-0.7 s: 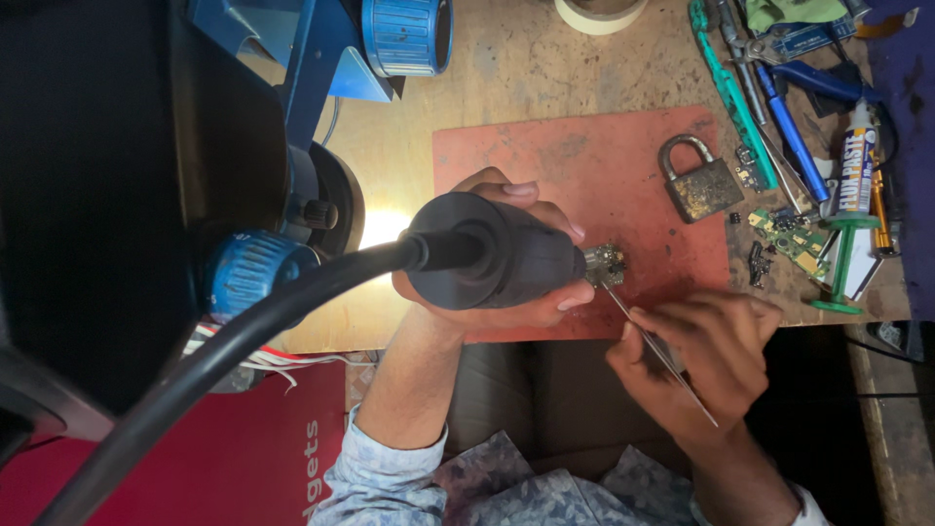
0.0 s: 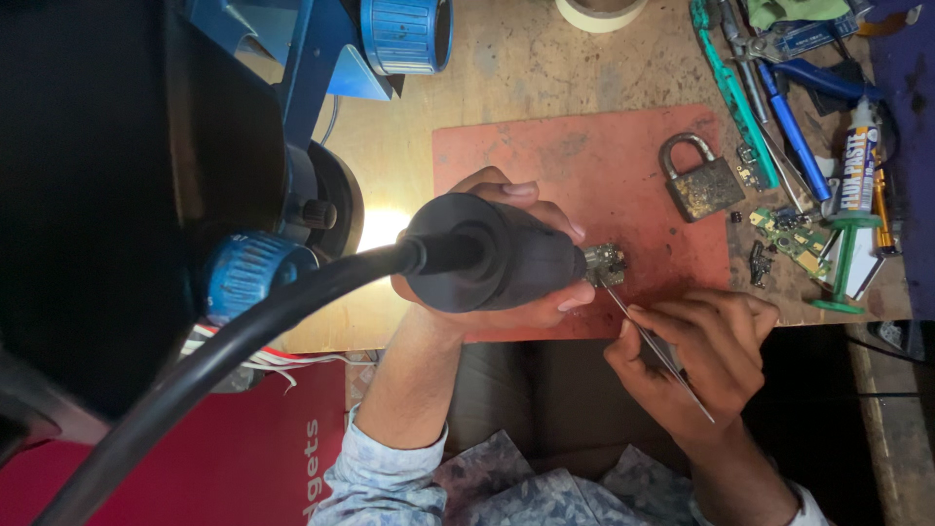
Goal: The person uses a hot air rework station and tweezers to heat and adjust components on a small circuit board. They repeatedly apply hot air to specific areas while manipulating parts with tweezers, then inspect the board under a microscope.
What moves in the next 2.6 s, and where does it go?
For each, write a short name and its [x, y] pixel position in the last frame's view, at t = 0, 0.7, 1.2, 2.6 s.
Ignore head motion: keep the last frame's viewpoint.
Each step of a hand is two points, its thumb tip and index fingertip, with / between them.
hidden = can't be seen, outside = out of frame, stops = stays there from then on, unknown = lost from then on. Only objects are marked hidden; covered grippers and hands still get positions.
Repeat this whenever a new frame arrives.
black hot air gun handpiece: [491, 256] [515, 243] [550, 199] [512, 170]
metal tweezers: [657, 351] [714, 331] [718, 335] [722, 306]
left hand: [579, 314]/[533, 189] [599, 307]/[565, 187] [664, 262]/[651, 197] [626, 227]/[603, 179]
right hand: [627, 319]/[638, 310] [676, 296]/[690, 292] [672, 299]/[685, 295] [677, 289]/[698, 284]

